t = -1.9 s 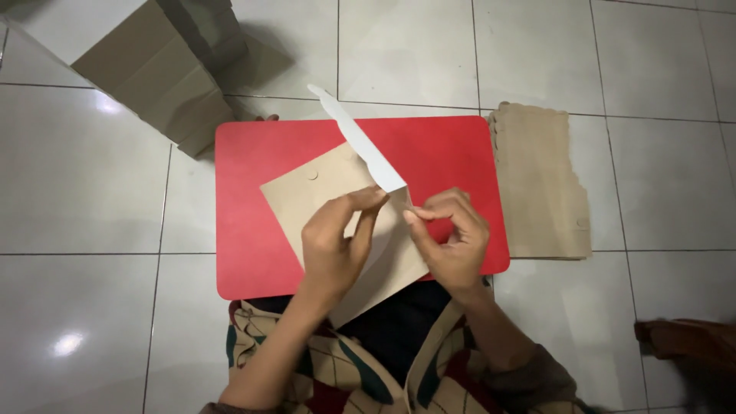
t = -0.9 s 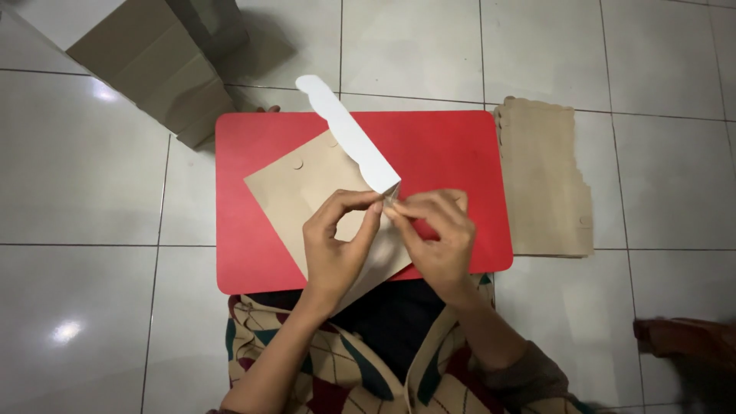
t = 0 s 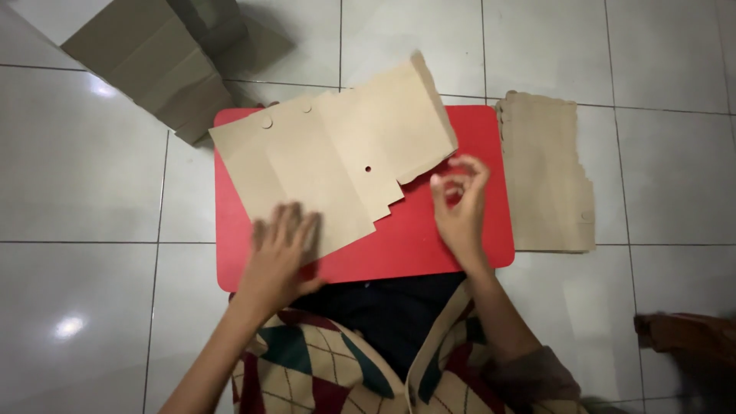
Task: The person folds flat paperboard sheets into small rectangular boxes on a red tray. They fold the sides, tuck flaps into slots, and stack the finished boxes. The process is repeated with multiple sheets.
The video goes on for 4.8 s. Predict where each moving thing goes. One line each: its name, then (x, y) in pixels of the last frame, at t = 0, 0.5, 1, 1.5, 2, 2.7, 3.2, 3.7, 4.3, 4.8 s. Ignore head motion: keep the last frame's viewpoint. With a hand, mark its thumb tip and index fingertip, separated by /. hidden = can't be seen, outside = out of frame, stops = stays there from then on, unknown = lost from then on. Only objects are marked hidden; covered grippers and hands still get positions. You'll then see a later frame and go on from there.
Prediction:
white and brown paperboard box: (333, 167) (336, 172) (339, 163) (306, 165) (300, 150) (304, 167) (303, 169) (298, 173) (306, 159) (312, 159)
left hand: (320, 286)/(318, 214) (296, 277)/(305, 244) (316, 235)/(318, 228) (346, 210)/(350, 209) (351, 186)/(335, 186) (359, 189)/(341, 187) (359, 202)/(333, 185) (331, 210)/(343, 198) (373, 225)/(359, 204) (349, 244)/(342, 236)
right hand: (436, 178)/(463, 161) (416, 211)/(430, 187) (403, 181)/(400, 192) (370, 202)/(373, 201) (386, 214)/(396, 201) (369, 194)/(379, 202) (370, 194)/(375, 202) (371, 191)/(374, 188) (361, 215)/(410, 170) (359, 222)/(393, 178)

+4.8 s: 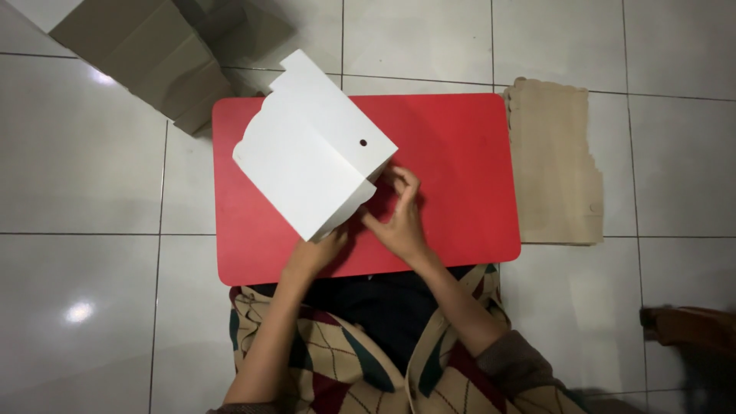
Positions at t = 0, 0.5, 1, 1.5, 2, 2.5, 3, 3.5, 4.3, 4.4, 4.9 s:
white and brown paperboard box: (313, 147) (293, 163) (289, 174) (288, 178) (295, 178) (292, 179) (301, 164) (434, 208) (391, 241) (385, 235) (366, 188)
left hand: (351, 234)/(344, 226) (322, 230)/(315, 213) (310, 202)/(314, 188) (359, 171)/(342, 178) (356, 186)/(330, 180) (353, 189)/(315, 168) (309, 216)/(333, 193) (369, 241)/(381, 227) (345, 210)/(371, 199) (343, 215)/(388, 195) (362, 181)/(372, 185)
right hand: (361, 212)/(396, 167) (365, 202)/(368, 192) (368, 193)/(367, 190) (360, 196)/(363, 198) (360, 200)/(363, 206) (362, 200)/(363, 197) (427, 177)/(416, 164) (458, 204)/(443, 146) (417, 276)/(420, 222) (414, 269)/(414, 218) (449, 258)/(429, 201)

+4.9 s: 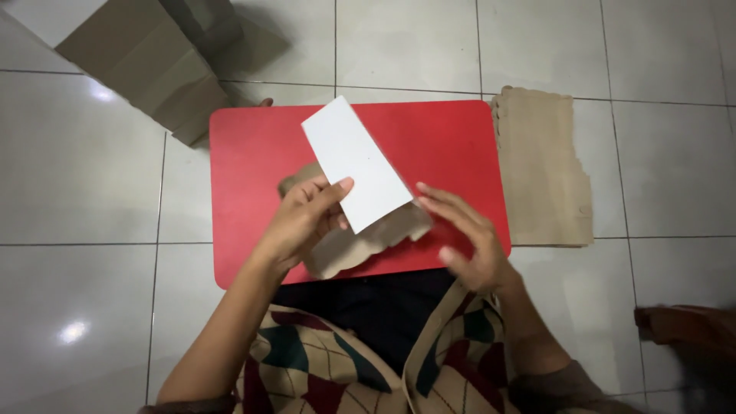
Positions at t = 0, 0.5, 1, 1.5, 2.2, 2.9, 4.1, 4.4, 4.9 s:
white and brown paperboard box: (357, 190) (357, 202) (343, 187) (343, 192) (343, 186) (334, 191) (330, 190) (329, 189) (324, 195)
left hand: (352, 183)/(362, 187) (355, 219)/(351, 204) (381, 203)/(377, 192) (419, 246)/(382, 179) (374, 224)/(377, 204) (370, 224)/(378, 209) (367, 253)/(378, 208) (359, 231)/(374, 212) (365, 217)/(357, 215)
right hand: (436, 254)/(416, 202) (435, 198)/(433, 196) (400, 208)/(407, 213) (421, 194)/(426, 206) (412, 214)/(423, 223) (381, 224)/(393, 235) (371, 229)/(392, 221) (367, 234)/(391, 218) (380, 227)/(385, 226)

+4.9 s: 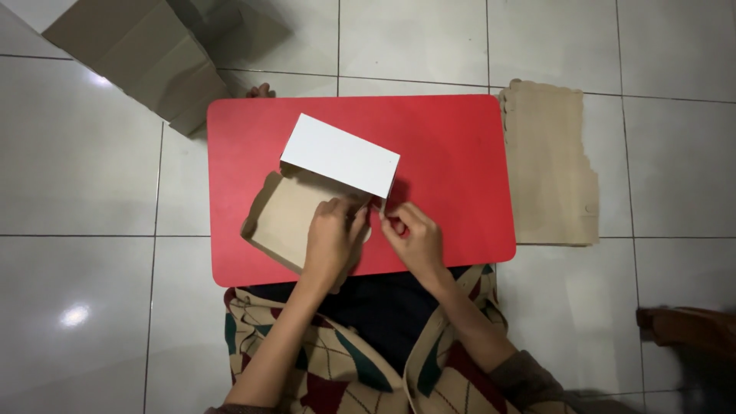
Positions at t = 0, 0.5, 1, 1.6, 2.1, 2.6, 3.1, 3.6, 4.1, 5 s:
white and brown paperboard box: (325, 187) (318, 191) (317, 192) (320, 191) (318, 189) (339, 191) (397, 220) (385, 206) (385, 203) (388, 230)
left hand: (368, 211)/(360, 209) (361, 219)/(358, 217) (360, 222)/(356, 217) (345, 237)/(360, 218) (337, 275)/(331, 270) (363, 256)/(360, 244) (396, 286)/(419, 219) (397, 269)/(425, 203) (397, 256)/(409, 176) (389, 231)/(408, 189)
right hand: (383, 221)/(388, 220) (373, 227)/(376, 223) (368, 232)/(373, 226) (360, 227)/(375, 222) (346, 279)/(345, 262) (374, 264)/(381, 260) (435, 248)/(434, 246) (417, 232)/(421, 230) (411, 220)/(412, 209) (423, 179)/(402, 202)

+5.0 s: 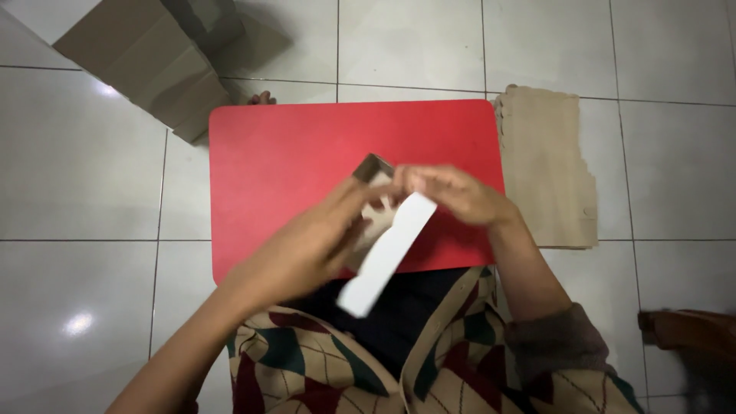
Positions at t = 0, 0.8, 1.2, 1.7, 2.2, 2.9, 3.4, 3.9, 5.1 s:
white and brown paperboard box: (383, 230) (389, 184) (378, 184) (369, 194) (374, 190) (374, 191) (368, 189) (358, 188) outside
left hand: (383, 230)/(401, 190) (357, 143)/(359, 129) (328, 173)/(353, 159) (306, 222)/(346, 185) (381, 238)/(388, 173) (380, 236)/(396, 183) (387, 205)/(394, 184) (321, 192)/(299, 156) outside
right hand: (416, 181)/(398, 204) (403, 226)/(437, 212) (406, 228)/(444, 184) (394, 243)/(435, 196) (410, 231)/(421, 216) (412, 225)/(416, 221) (412, 184)/(415, 151) (402, 177)/(408, 156) outside

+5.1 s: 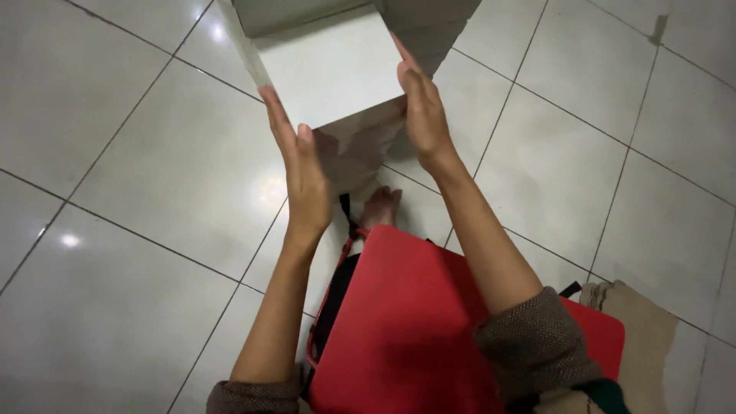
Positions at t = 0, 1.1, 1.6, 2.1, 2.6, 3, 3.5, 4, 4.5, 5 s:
white and brown paperboard box: (328, 71) hidden hidden hidden (591, 413) hidden hidden hidden hidden hidden
flat die-cut paperboard sheet: (638, 345) (638, 345) (638, 345) (581, 331) (651, 358) (471, 341) (463, 297) (454, 308) (453, 334) (444, 323)
left hand: (300, 128)/(265, 90) (629, 375)/(668, 343) (585, 410)/(598, 382) outside/(611, 396) outside outside (420, 400)/(410, 350) (377, 402)/(389, 391) (432, 380)/(417, 352) (452, 363)/(456, 324)
right hand: (406, 66)/(390, 34) (670, 399)/(710, 401) outside outside outside outside outside/(552, 401) outside outside/(578, 404) (516, 388)/(533, 360)

